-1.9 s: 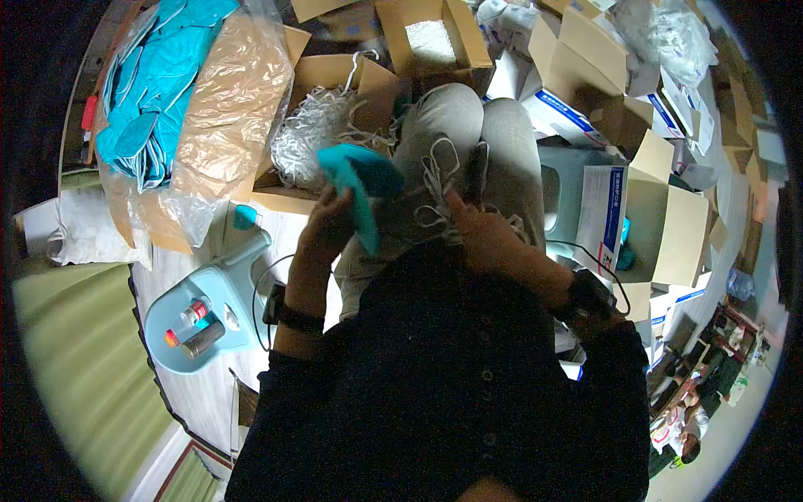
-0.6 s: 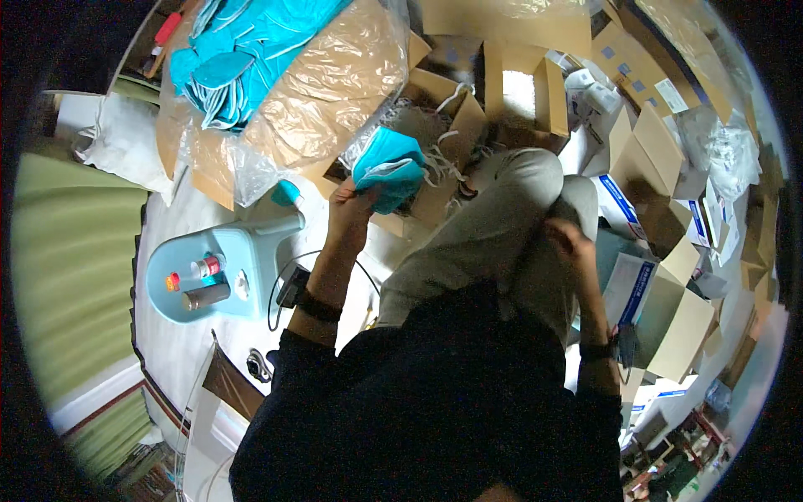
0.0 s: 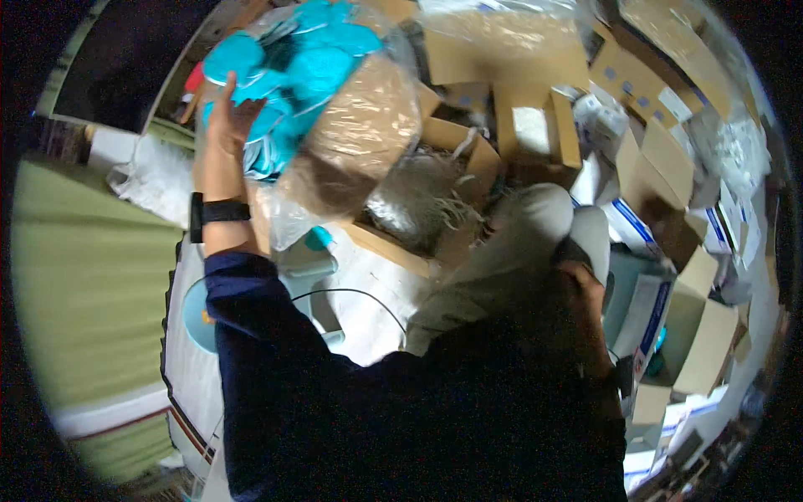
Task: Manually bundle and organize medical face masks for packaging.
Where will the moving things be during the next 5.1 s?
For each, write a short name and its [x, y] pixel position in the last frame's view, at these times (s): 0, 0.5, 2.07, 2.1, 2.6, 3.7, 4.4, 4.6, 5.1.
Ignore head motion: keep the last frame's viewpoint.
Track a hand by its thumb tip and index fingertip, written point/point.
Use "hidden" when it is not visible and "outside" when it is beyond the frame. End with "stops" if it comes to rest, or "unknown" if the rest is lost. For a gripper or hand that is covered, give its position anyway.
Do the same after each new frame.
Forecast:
small stack of teal mask blanks: [236, 60] [261, 118] hidden hidden hidden hidden hidden hidden hidden
bunch of teal masks with white straps: hidden hidden [654, 334] [654, 334] [650, 318] [645, 294] [545, 306] stops
teal face mask with white straps: hidden hidden hidden hidden hidden hidden [595, 256] [631, 245] [621, 245]
left hand: [229, 79]/[245, 86] [474, 200]/[490, 188] [431, 219]/[439, 191] [432, 224]/[441, 198] [445, 238]/[451, 227] [582, 264]/[590, 249] [551, 260]/[564, 245] [546, 267]/[555, 239] [591, 224]/[591, 210]
right hand: [567, 280]/[566, 270] [567, 282]/[564, 274] [650, 348]/[670, 333] [644, 350]/[670, 328] [648, 330]/[655, 321] [660, 316]/[669, 300] [614, 248]/[619, 245] [657, 246]/[657, 243] [644, 259]/[645, 249]

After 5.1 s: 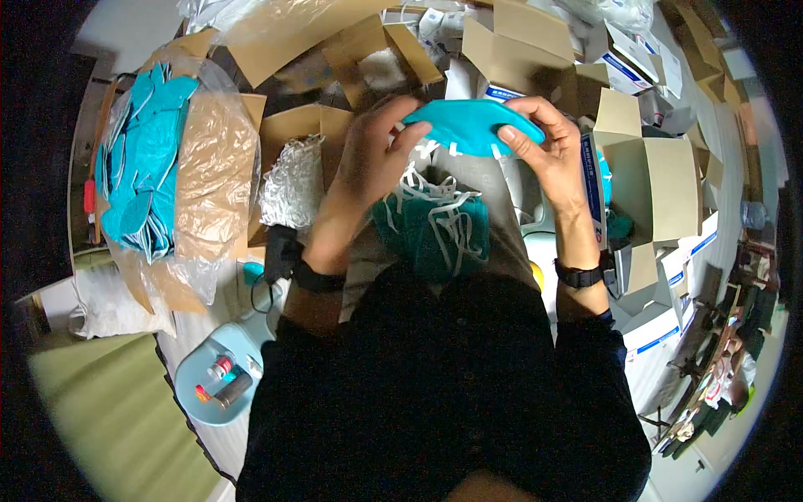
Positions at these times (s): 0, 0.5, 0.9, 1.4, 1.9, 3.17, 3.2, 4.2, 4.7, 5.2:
teal face mask with white straps: [470, 127] [516, 83] [500, 90] [496, 147] [478, 168] [497, 222] [498, 220] [528, 196] [531, 214] [528, 200]
teal face mask with white straps: hidden hidden hidden hidden hidden hidden hidden [442, 222] [463, 172] [483, 122]
left hand: [425, 126]/[419, 112] [471, 126]/[459, 126] [507, 145]/[503, 134] [463, 146]/[471, 168] [459, 149]/[465, 178] [428, 210]/[455, 208] [427, 212]/[457, 207] [393, 237]/[385, 233] [414, 148]/[408, 137] [460, 172]/[453, 174]
right hand: [504, 126]/[502, 114] [548, 90]/[537, 103] [524, 97]/[518, 103] [526, 125]/[537, 109] [463, 154]/[472, 160] [531, 127]/[518, 147] [535, 129]/[519, 150] [539, 141]/[523, 138] [501, 157]/[508, 154] [531, 104]/[527, 122]

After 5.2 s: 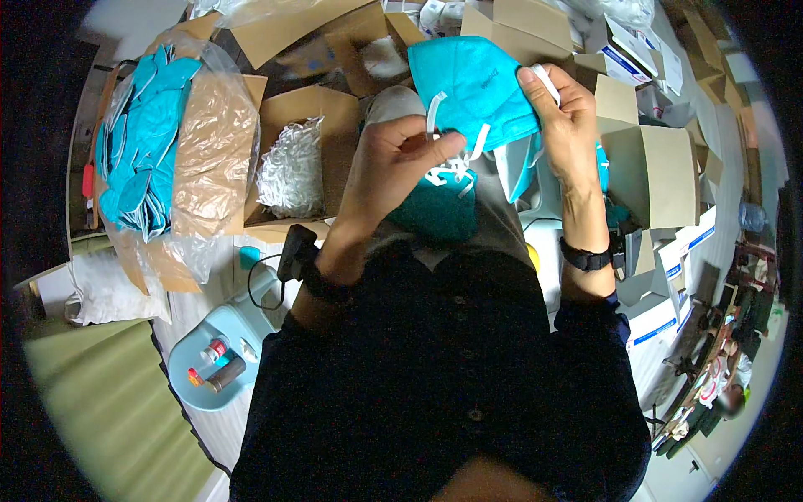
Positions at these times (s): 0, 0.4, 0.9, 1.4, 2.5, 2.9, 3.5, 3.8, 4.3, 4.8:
teal face mask with white straps: [519, 167] [522, 157] [508, 144] [480, 166] hidden hidden hidden hidden hidden hidden
teal face mask with white straps: [474, 92] [490, 84] [448, 148] [447, 162] [484, 166] hidden hidden hidden hidden hidden
bundle of teal masks with gathered straps: hidden hidden hidden hidden [500, 162] [499, 163] [524, 144] [506, 189] [507, 177] [520, 159]
teal face mask with white straps: hidden hidden hidden hidden hidden [428, 194] [436, 173] [465, 132] [478, 96] [478, 93]
left hand: [452, 138]/[446, 143] [452, 181]/[453, 187] [415, 140]/[432, 164] [428, 125]/[425, 162] [406, 216]/[416, 236] [374, 179]/[384, 194] [404, 152]/[405, 165] [418, 124]/[417, 131] [455, 151]/[446, 151] [381, 130]/[373, 136]
right hand: [521, 75]/[517, 93] [526, 75]/[526, 92] [526, 70]/[506, 68] [444, 124]/[447, 126] [475, 92]/[489, 96] [548, 91]/[539, 108] [451, 207]/[467, 156] [483, 136]/[485, 136] [505, 90]/[493, 88] [497, 84]/[494, 91]

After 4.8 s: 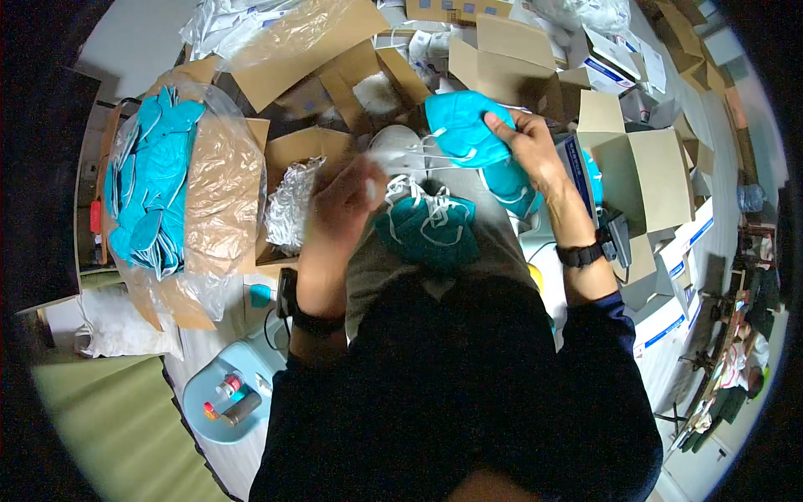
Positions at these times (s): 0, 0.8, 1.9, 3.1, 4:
bundle of teal masks with gathered straps: [512, 186] [458, 166] [469, 167] [507, 193] [503, 209]
teal face mask with white straps: [468, 128] [448, 176] hidden hidden hidden
teal face mask with white straps: hidden hidden hidden [426, 156] [481, 145]
left hand: [382, 172]/[376, 178] [417, 160]/[420, 191] [367, 153]/[372, 156] [387, 179]/[397, 191] [459, 216]/[462, 206]
right hand: [485, 117]/[483, 124] [434, 138]/[439, 137] [506, 112]/[494, 130] [514, 148]/[497, 155] [492, 122]/[487, 123]

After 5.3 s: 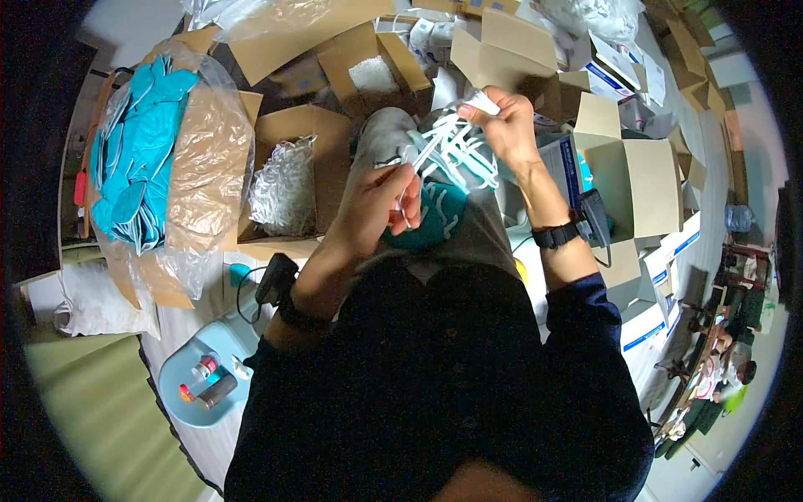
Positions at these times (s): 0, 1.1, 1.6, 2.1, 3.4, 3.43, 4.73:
bundle of teal masks with gathered straps: [459, 151] [457, 176] [482, 168] [504, 178] [519, 196] [518, 197] [458, 166]
teal face mask with white straps: [444, 163] [445, 197] hidden hidden hidden hidden hidden
teal face mask with white straps: hidden hidden hidden [431, 213] [498, 135] [496, 135] [447, 162]
left hand: [411, 164]/[414, 196] [402, 211]/[407, 218] [381, 176]/[399, 179] [396, 224]/[378, 221] [393, 199]/[396, 205] [385, 196]/[389, 203] [416, 195]/[396, 225]
right hand: [459, 112]/[464, 112] [472, 122]/[476, 126] [535, 121]/[526, 138] [537, 137]/[528, 139] [524, 124]/[519, 133] [521, 126]/[516, 135] [471, 155]/[476, 150]

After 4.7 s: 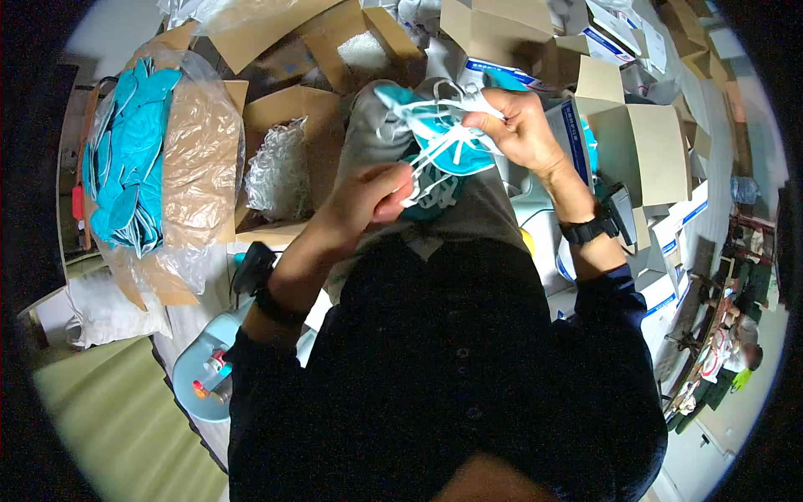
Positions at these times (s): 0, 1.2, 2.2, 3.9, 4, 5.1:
bundle of teal masks with gathered straps: [452, 136] [513, 150] [474, 183] [478, 142] [477, 142] [457, 128]
teal face mask with white straps: hidden [426, 186] [482, 121] [406, 94] [399, 94] [471, 177]
left hand: [408, 169]/[389, 203] [394, 99]/[389, 83] [406, 140]/[421, 102] [434, 136]/[436, 166] [434, 135]/[436, 165] [408, 167]/[426, 166]
right hand: [465, 123]/[470, 118] [606, 104]/[589, 120] [518, 113]/[514, 105] [438, 137]/[437, 138] [439, 139]/[438, 134] [461, 67]/[464, 82]

